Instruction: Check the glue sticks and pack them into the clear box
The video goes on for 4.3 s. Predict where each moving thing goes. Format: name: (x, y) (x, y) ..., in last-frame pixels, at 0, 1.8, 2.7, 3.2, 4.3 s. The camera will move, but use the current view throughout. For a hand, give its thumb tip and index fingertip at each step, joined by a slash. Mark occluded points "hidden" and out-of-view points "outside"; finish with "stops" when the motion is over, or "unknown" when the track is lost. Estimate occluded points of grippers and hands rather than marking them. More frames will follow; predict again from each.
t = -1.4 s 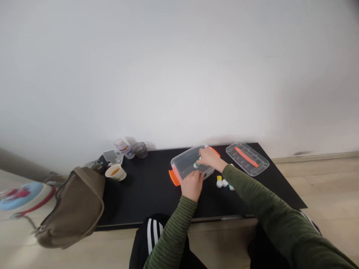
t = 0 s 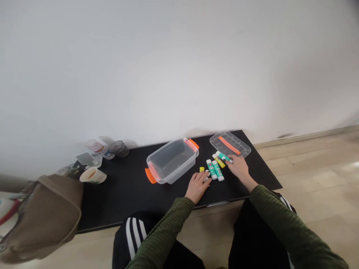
white glue stick cap: (196, 176) (196, 176) (199, 175) (200, 174) (192, 169)
left hand: (209, 185)/(211, 180) (183, 159)/(189, 179) (200, 178)/(205, 174) (200, 178)/(202, 172) (192, 167)/(193, 166)
right hand: (227, 161)/(228, 157) (217, 154)/(221, 174) (212, 171)/(213, 169) (209, 169)/(214, 171) (210, 176)/(208, 171)

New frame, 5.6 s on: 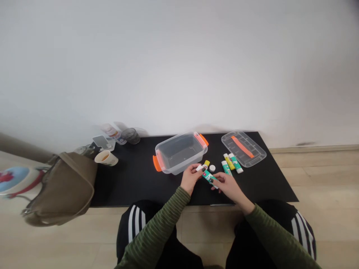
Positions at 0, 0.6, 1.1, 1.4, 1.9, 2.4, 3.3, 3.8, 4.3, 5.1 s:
green and white glue stick: (209, 178) (199, 179) (201, 184) stops
green and white glue stick: (227, 169) (227, 169) (226, 167) (225, 168) (222, 170) (215, 175) (218, 176) (210, 178) (204, 174) hidden
left hand: (205, 170)/(202, 166) (202, 172)/(196, 166) (202, 169)/(200, 164) (207, 169)/(204, 165) (207, 164)/(205, 164) (203, 164)/(205, 166) (207, 169)/(208, 166) (205, 174)/(205, 164) (205, 178)/(207, 172) (214, 174)/(217, 168)
right hand: (211, 181)/(210, 180) (225, 172)/(224, 171) (227, 172)/(228, 170) (226, 173)/(228, 170) (222, 173)/(223, 172) (216, 181)/(215, 174) (218, 179)/(216, 172) (210, 180)/(209, 179) (209, 179)/(208, 176) (232, 164)/(231, 163)

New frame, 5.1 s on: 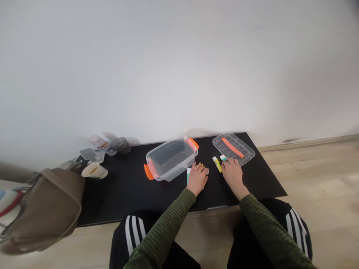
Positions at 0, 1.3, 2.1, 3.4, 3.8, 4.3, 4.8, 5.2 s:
green and white glue stick: (225, 160) (213, 176) (211, 179) (209, 178) (213, 180) stops
yellow glue stick: (218, 164) (218, 164) (218, 164) (218, 164) (215, 165) (215, 165) (213, 173) (214, 175)
white glue stick cap: hidden (202, 168) (204, 173) (207, 170) (210, 169) stops
left hand: (207, 177)/(210, 171) (200, 169)/(200, 166) (204, 175)/(203, 169) (201, 169)/(205, 167) (200, 168)/(204, 163) (201, 170)/(204, 164) (199, 167)/(201, 161) (200, 169)/(201, 164)
right hand: (224, 165)/(223, 164) (218, 180)/(214, 174) (214, 185)/(212, 178) (209, 182)/(212, 181) (216, 169)/(217, 167) (216, 169)/(217, 168) (214, 177)/(212, 171) (216, 177)/(212, 170)

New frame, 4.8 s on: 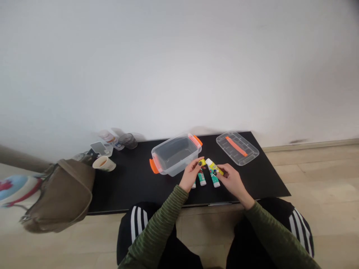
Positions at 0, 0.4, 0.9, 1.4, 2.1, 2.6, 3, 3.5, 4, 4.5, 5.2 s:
green and white glue stick: (215, 178) (215, 178) (215, 178) (215, 178) (215, 178) (215, 178) (215, 178) (214, 172) (218, 172) (204, 156) (173, 166)
yellow glue stick: (216, 168) (216, 170) (215, 173) (210, 172) (203, 155) (168, 165) (166, 168) (168, 170) stops
yellow glue stick cap: (203, 162) (205, 166) (206, 169) (202, 167) (204, 145) (167, 164) (166, 167) stops
white glue stick cap: (213, 166) (213, 166) (213, 166) (213, 166) (213, 166) (213, 166) (213, 166) (212, 166) (216, 166) (202, 147) (170, 164)
left hand: (202, 163)/(204, 158) (203, 165)/(204, 161) (205, 168)/(206, 164) (197, 166)/(199, 161) (161, 153)/(159, 153) (161, 159)/(159, 155) (160, 162)/(159, 155) (161, 161)/(158, 153) stops
right hand: (217, 173)/(215, 169) (218, 174)/(214, 167) (217, 176)/(214, 169) (214, 176)/(211, 171) (205, 161)/(204, 158) (169, 170)/(171, 165) (168, 172)/(169, 168) (213, 170)/(211, 167) (218, 176)/(221, 172) (204, 161)/(207, 156) (176, 169)/(177, 165)

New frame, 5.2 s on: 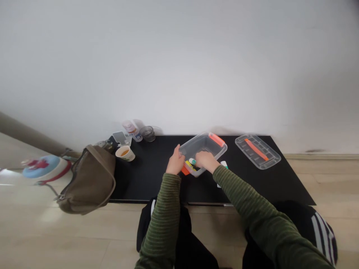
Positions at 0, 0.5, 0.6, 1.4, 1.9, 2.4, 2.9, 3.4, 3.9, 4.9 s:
clear plastic box with orange latches: (202, 153) (202, 153) (202, 153) (201, 152) (202, 153) (202, 153) (202, 153) (202, 153) (203, 154) (222, 167)
green and white glue stick: (220, 176) (220, 176) (220, 176) (220, 176) (220, 176) (220, 176) (220, 176) (220, 176) (219, 176) (240, 165)
green and white glue stick: (225, 166) (225, 166) (225, 166) (226, 171) (230, 171) (200, 149) (197, 161) (219, 176) stops
green and white glue stick: (195, 162) (193, 164) (194, 164) (213, 177) stops
white glue stick cap: (219, 166) (219, 166) (219, 166) (219, 166) (219, 166) hidden hidden hidden (218, 167) (237, 155)
white glue stick cap: (224, 164) (224, 164) (224, 164) (223, 163) (226, 163) (195, 144) (194, 156) (216, 168) stops
white glue stick cap: (191, 160) (190, 159) (190, 158) (211, 168) stops
left hand: (183, 157)/(179, 145) (183, 157)/(179, 145) (183, 157)/(179, 145) (183, 156)/(178, 145) (183, 156)/(179, 145) (183, 156)/(179, 145) (183, 156)/(179, 145) (183, 156)/(179, 145) (183, 156)/(179, 145) (200, 162)/(202, 149)
right hand: (197, 165)/(198, 162) (199, 167)/(197, 164) (196, 160)/(196, 159) (226, 174)/(227, 170) (228, 174)/(229, 172) (202, 154)/(203, 151) (201, 164)/(199, 159) (204, 149)/(201, 146) (220, 173)/(220, 171) (235, 164)/(235, 161)

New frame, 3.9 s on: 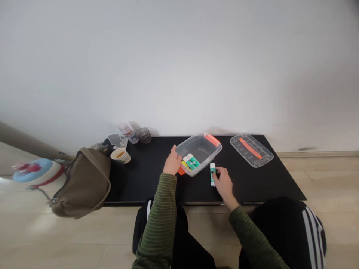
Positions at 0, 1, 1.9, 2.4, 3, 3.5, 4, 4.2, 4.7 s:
clear plastic box with orange latches: (198, 154) (217, 166) (222, 170) stops
clear lid with orange handle: (251, 149) (251, 149) (251, 149) (251, 149) (251, 149) (252, 148) (259, 139) (270, 129) (230, 165)
green and white glue stick: (213, 175) (230, 163) (223, 175) (240, 171) stops
white glue stick cap: (213, 166) (227, 153) (219, 169) (237, 163) (237, 163) (237, 163) (237, 163) (237, 163) hidden
left hand: (179, 156)/(174, 146) (195, 162)/(197, 149) (199, 164)/(201, 150) (199, 163)/(200, 150) (198, 163)/(200, 150) (199, 163)/(200, 151) (199, 164)/(200, 150) (198, 163)/(196, 150) (195, 152)/(201, 159)
right hand: (215, 173)/(216, 171) (228, 162)/(229, 159) (224, 176)/(223, 173) (240, 153)/(236, 150) (252, 163)/(251, 158) (252, 160)/(251, 162) (280, 152)/(280, 151) (296, 151)/(291, 150) (248, 145)/(246, 147)

